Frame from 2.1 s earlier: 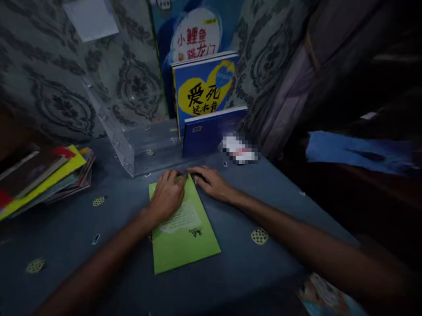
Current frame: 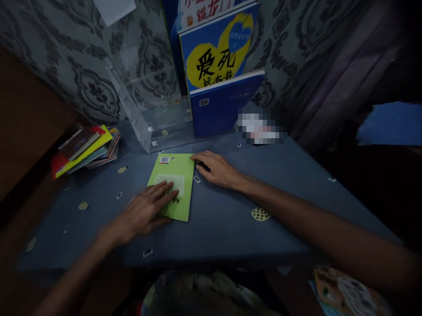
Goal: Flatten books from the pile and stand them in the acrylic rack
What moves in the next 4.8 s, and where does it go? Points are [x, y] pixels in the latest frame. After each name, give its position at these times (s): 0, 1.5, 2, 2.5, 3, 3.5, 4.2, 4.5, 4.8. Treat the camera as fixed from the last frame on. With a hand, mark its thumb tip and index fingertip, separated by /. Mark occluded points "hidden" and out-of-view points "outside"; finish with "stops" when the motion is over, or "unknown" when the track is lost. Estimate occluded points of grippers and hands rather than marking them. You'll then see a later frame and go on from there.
left hand: [166, 217]/[178, 193] [165, 215]/[171, 205] [155, 173]/[158, 168] [158, 163]/[161, 160] [180, 156]/[189, 150] [181, 183]/[198, 178] [160, 189]/[164, 176] [164, 216]/[167, 193] [162, 234]/[167, 209]
right hand: [196, 166]/[186, 161] [198, 211]/[185, 214] [184, 175]/[177, 172] [186, 162]/[179, 156] [194, 155]/[184, 143] [188, 161]/[183, 151] [184, 207]/[179, 187] [188, 245]/[178, 209] [193, 253]/[182, 225]

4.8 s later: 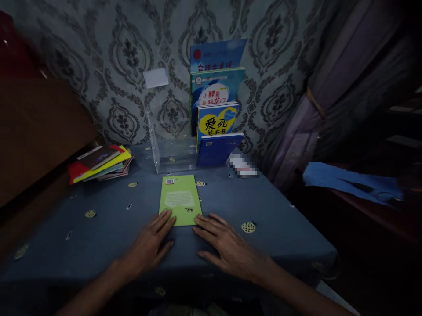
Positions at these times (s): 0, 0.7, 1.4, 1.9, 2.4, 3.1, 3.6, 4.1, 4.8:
green paperback with a girl on the cover: [180, 198] [185, 216] [202, 250] [192, 178] [208, 159] [222, 156] [228, 128] [227, 132] [226, 142]
left hand: [170, 241]/[177, 218] [171, 205]/[171, 192] [170, 261]/[180, 233] [172, 169]/[179, 171] [197, 167]/[189, 159] [204, 170]/[196, 162] [209, 139]/[207, 131] [207, 143]/[206, 139] [205, 148]/[204, 145]
right hand: [199, 254]/[190, 231] [189, 205]/[186, 191] [233, 262]/[216, 247] [203, 170]/[196, 168] [215, 165]/[214, 164] [221, 175]/[219, 166] [236, 142]/[234, 136] [234, 142]/[231, 138] [235, 145]/[234, 140]

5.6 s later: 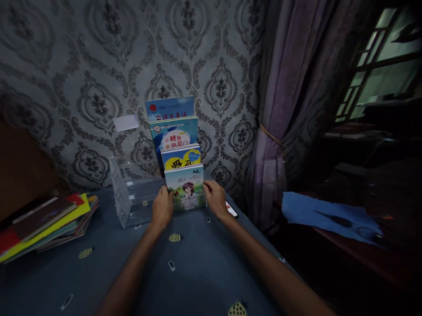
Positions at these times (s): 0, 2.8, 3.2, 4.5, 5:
blue-purple paperback with gold title: [44, 218] [44, 218] [44, 218] [53, 232] [62, 268]
right hand: [204, 185]/[199, 185] [34, 290]/[32, 299] [64, 248]/[56, 255] [81, 253]/[90, 244] [74, 257]/[87, 237]

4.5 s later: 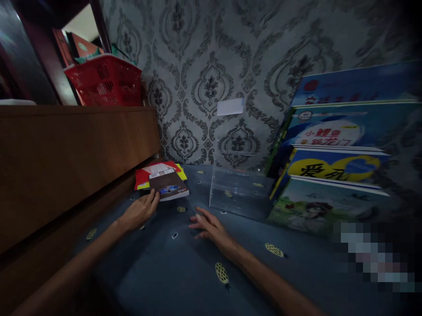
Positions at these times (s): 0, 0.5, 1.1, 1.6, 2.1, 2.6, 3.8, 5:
blue-purple paperback with gold title: [168, 185] [181, 217] [244, 266] [263, 280] [260, 278] [259, 279] [269, 285] [262, 283]
left hand: [147, 204]/[159, 195] [150, 235]/[166, 225] [215, 185]/[212, 200] [229, 228]/[233, 222] [225, 230]/[232, 223] [230, 233]/[236, 229] [231, 252]/[238, 244] [223, 242]/[227, 232]
right hand: [196, 214]/[195, 209] [192, 214]/[194, 203] [263, 242]/[258, 245] [279, 250]/[276, 255] [247, 250]/[235, 231] [267, 250]/[256, 236] [246, 257]/[234, 244] outside

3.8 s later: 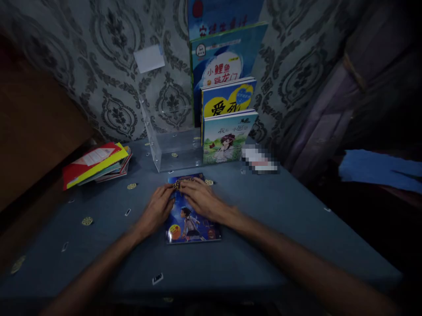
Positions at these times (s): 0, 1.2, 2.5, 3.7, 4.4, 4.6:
blue-purple paperback with gold title: [191, 208] [187, 207] [181, 200] [184, 209] [187, 204] [182, 202]
left hand: [174, 200]/[179, 191] [169, 195]/[173, 187] [192, 209]/[195, 206] [176, 182]/[177, 190] [176, 177]/[178, 180] [178, 177]/[182, 179]
right hand: [186, 197]/[176, 193] [211, 243]/[203, 232] [218, 177]/[212, 178] [208, 184]/[208, 179] [204, 191]/[205, 195] [207, 186]/[210, 189]

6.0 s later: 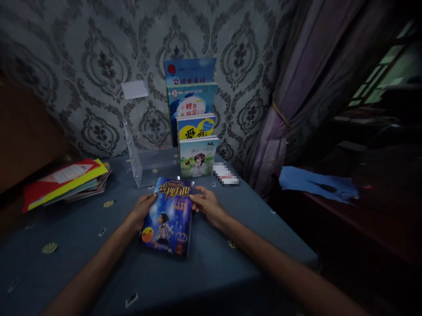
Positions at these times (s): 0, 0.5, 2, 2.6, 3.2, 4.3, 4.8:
blue-purple paperback with gold title: [169, 214] [179, 216] [176, 217] [175, 216] [176, 213] [203, 148] [200, 153]
left hand: [164, 194]/[162, 199] [171, 195]/[175, 193] [165, 214]/[172, 205] [162, 212]/[162, 200] [163, 204]/[162, 198] [188, 151]/[189, 148] [185, 155]/[183, 146]
right hand: [189, 194]/[192, 189] [193, 192]/[194, 188] [171, 203]/[166, 200] [180, 225]/[179, 208] [188, 209]/[190, 194] [215, 150]/[214, 144] [215, 156]/[213, 149]

